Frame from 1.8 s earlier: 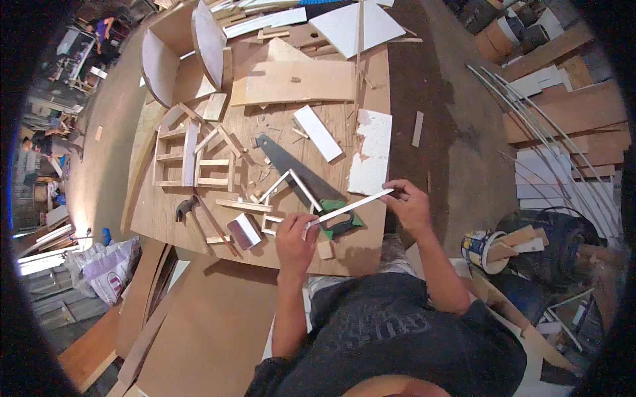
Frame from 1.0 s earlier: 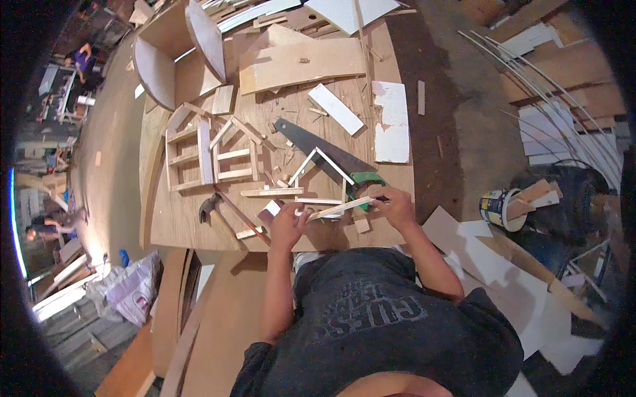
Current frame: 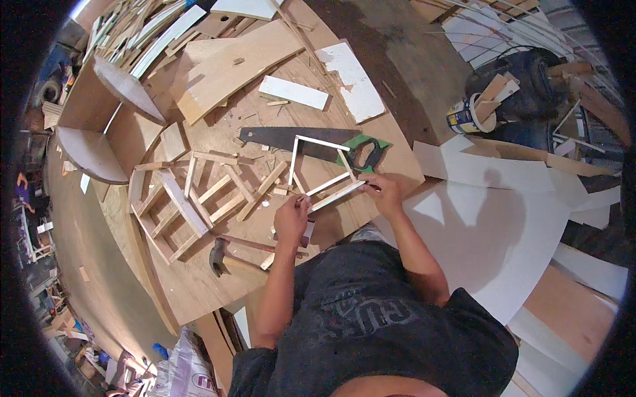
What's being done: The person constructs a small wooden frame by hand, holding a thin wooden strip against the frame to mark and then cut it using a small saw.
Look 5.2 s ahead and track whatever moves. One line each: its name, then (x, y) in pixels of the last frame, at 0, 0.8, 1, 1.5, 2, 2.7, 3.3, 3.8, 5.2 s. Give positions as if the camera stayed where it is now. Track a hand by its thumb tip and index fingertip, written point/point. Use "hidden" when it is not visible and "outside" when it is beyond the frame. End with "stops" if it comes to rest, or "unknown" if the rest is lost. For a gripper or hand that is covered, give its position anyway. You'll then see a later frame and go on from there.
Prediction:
thin wooden strip with white face: (332, 198) (303, 193) (304, 191) (303, 190) (303, 192) (303, 192) (301, 190) (301, 189) (310, 161)
white house-shaped wooden frame: (323, 169) (323, 169) (323, 169) (323, 169) (323, 169) (316, 169) (316, 168) (316, 167) (330, 146)
left hand: (309, 199)/(302, 198) (294, 203)/(293, 196) (293, 202)/(292, 194) (293, 201)/(291, 194) (293, 204)/(291, 195) (292, 202)/(292, 195) (292, 197)/(292, 192) (290, 196)/(290, 190) (298, 167)/(302, 159)
right hand: (361, 188)/(361, 177) (351, 177)/(347, 168) (352, 176)/(352, 166) (352, 174)/(351, 165) (353, 178)/(352, 168) (351, 178)/(352, 169) (352, 176)/(351, 166) (352, 176)/(352, 167) (361, 155)/(363, 144)

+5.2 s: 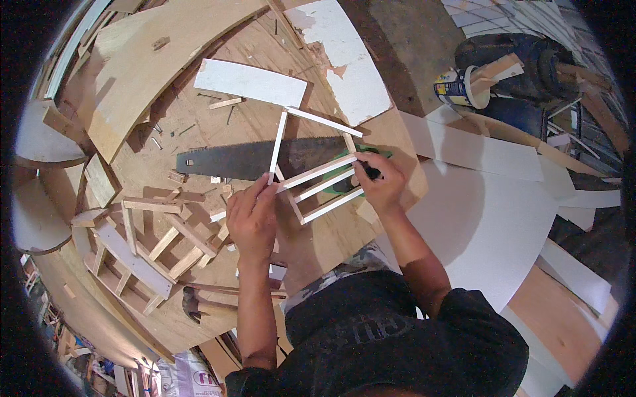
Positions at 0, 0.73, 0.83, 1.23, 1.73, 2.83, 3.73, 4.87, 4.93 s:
red hacksaw blade: (230, 289) (230, 289) (230, 289) (230, 289) (230, 289) (230, 289) (230, 289) (325, 276) (330, 261)
left hand: (270, 196)/(274, 186) (277, 201)/(276, 191) (278, 200)/(276, 190) (281, 200)/(280, 189) (281, 196)/(281, 190) (285, 191)/(283, 180) (237, 312)/(227, 309) (254, 280)/(249, 274) (262, 265)/(258, 259)
right hand: (355, 165)/(359, 153) (356, 167)/(358, 157) (356, 168)/(359, 158) (360, 171)/(362, 162) (360, 171)/(362, 161) (326, 160)/(322, 145) (264, 287)/(254, 276) (333, 277)/(335, 267) (341, 267)/(342, 256)

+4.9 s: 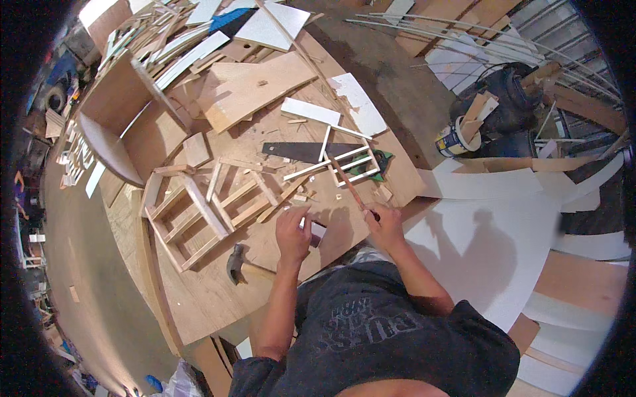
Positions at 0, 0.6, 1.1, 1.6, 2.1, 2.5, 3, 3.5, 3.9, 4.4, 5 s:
red hacksaw blade: (356, 197) (356, 157) (351, 145) (355, 136) (378, 124) (371, 133) (360, 126) (355, 129) (348, 125) (331, 115) (340, 123)
left hand: (308, 216)/(307, 207) (319, 179)/(316, 165) (324, 178)/(323, 168) (324, 178)/(326, 166) (322, 174)/(325, 166) (324, 176)/(326, 165) stops
right hand: (364, 214)/(364, 211) (364, 178)/(361, 166) (365, 165)/(359, 163) (365, 164)/(365, 156) (392, 148)/(394, 146) (382, 154)/(384, 152) (371, 141)/(369, 151) (362, 148)/(360, 154) (361, 141)/(356, 149) (341, 127)/(340, 146) (347, 134)/(350, 152)

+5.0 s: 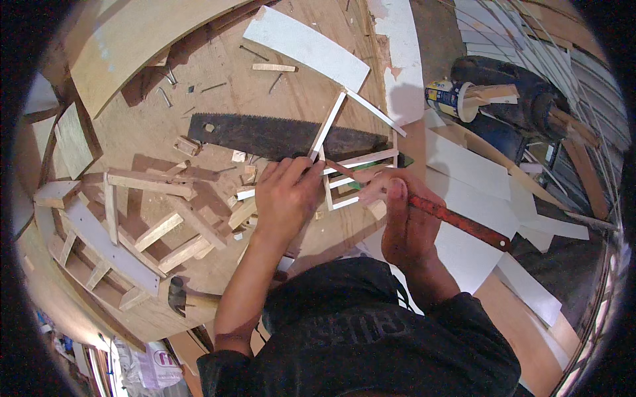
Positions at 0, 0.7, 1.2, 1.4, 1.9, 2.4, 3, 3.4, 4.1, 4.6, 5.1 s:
thin wooden strip with white face: (319, 172) (319, 171) (319, 172) (319, 172) (318, 174) (320, 172) (320, 170) (321, 170) (324, 192) (372, 227) (421, 124)
red hacksaw blade: (415, 201) (419, 213) (422, 203) (421, 202) (413, 214) (415, 212) (419, 223) (413, 212) (470, 242) (427, 299) (488, 161)
left hand: (315, 182)/(321, 167) (316, 181)/(322, 165) (316, 181)/(322, 166) (318, 181)/(325, 165) (315, 181)/(321, 167) (314, 180)/(321, 166) (314, 178)/(323, 165) (313, 176)/(321, 165) (314, 202)/(323, 186) (351, 243)/(358, 229) (410, 138)/(413, 122)
right hand: (398, 182)/(379, 194) (405, 189)/(380, 200) (411, 178)/(383, 193) (409, 178)/(382, 194) (404, 193)/(379, 203) (406, 192)/(383, 204) (407, 199)/(386, 200) (406, 192)/(381, 202) (484, 259)/(456, 236) (435, 276)/(444, 265) (477, 190)/(488, 161)

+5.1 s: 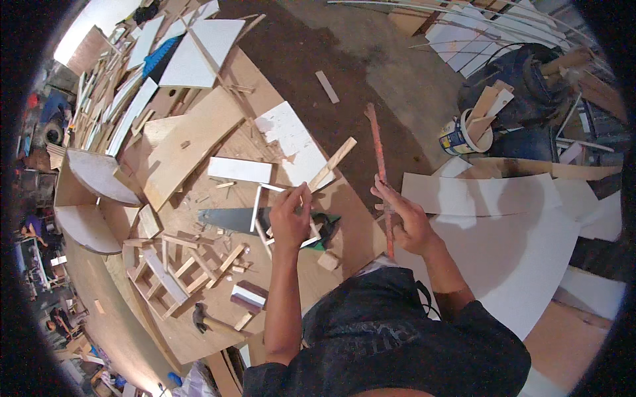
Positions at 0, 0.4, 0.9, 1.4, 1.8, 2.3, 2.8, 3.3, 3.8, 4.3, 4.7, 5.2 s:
thin wooden strip with white face: (313, 184) (331, 158) (334, 148) stops
red hacksaw blade: (385, 183) (399, 160) (382, 157) (352, 161) (343, 158) (343, 160) (345, 163) (349, 164) (352, 165) (350, 164) stops
left hand: (307, 197)/(304, 185) (324, 168)/(325, 155) (328, 159)/(329, 145) (327, 158)/(323, 152) (329, 157)/(326, 149) stops
right hand: (393, 216)/(379, 183) (397, 182)/(393, 170) (390, 175)/(385, 164) (354, 166)/(355, 165) (344, 162)/(348, 160) (345, 166)/(349, 164) (347, 169)/(352, 168) (350, 164)/(355, 163) (354, 167)/(360, 167) (353, 165)/(356, 164) (349, 158)/(353, 157) (349, 166)/(355, 164)

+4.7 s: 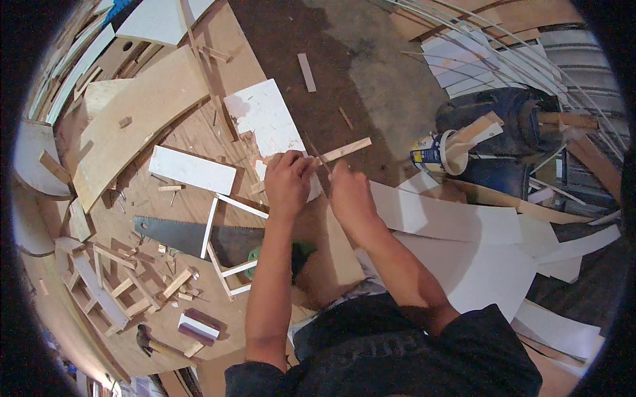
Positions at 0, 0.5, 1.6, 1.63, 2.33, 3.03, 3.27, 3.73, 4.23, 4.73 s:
red hacksaw blade: (331, 174) (330, 178) (326, 177) (324, 173) (325, 186) (317, 174) (318, 173) (320, 181) (323, 185) (320, 179)
right hand: (332, 177)/(338, 175) (331, 186)/(338, 185) (329, 187)/(335, 186) (328, 186)/(334, 186) (324, 192)/(330, 190) (319, 183)/(323, 180) (320, 183)/(324, 179) (322, 186)/(327, 186) stops

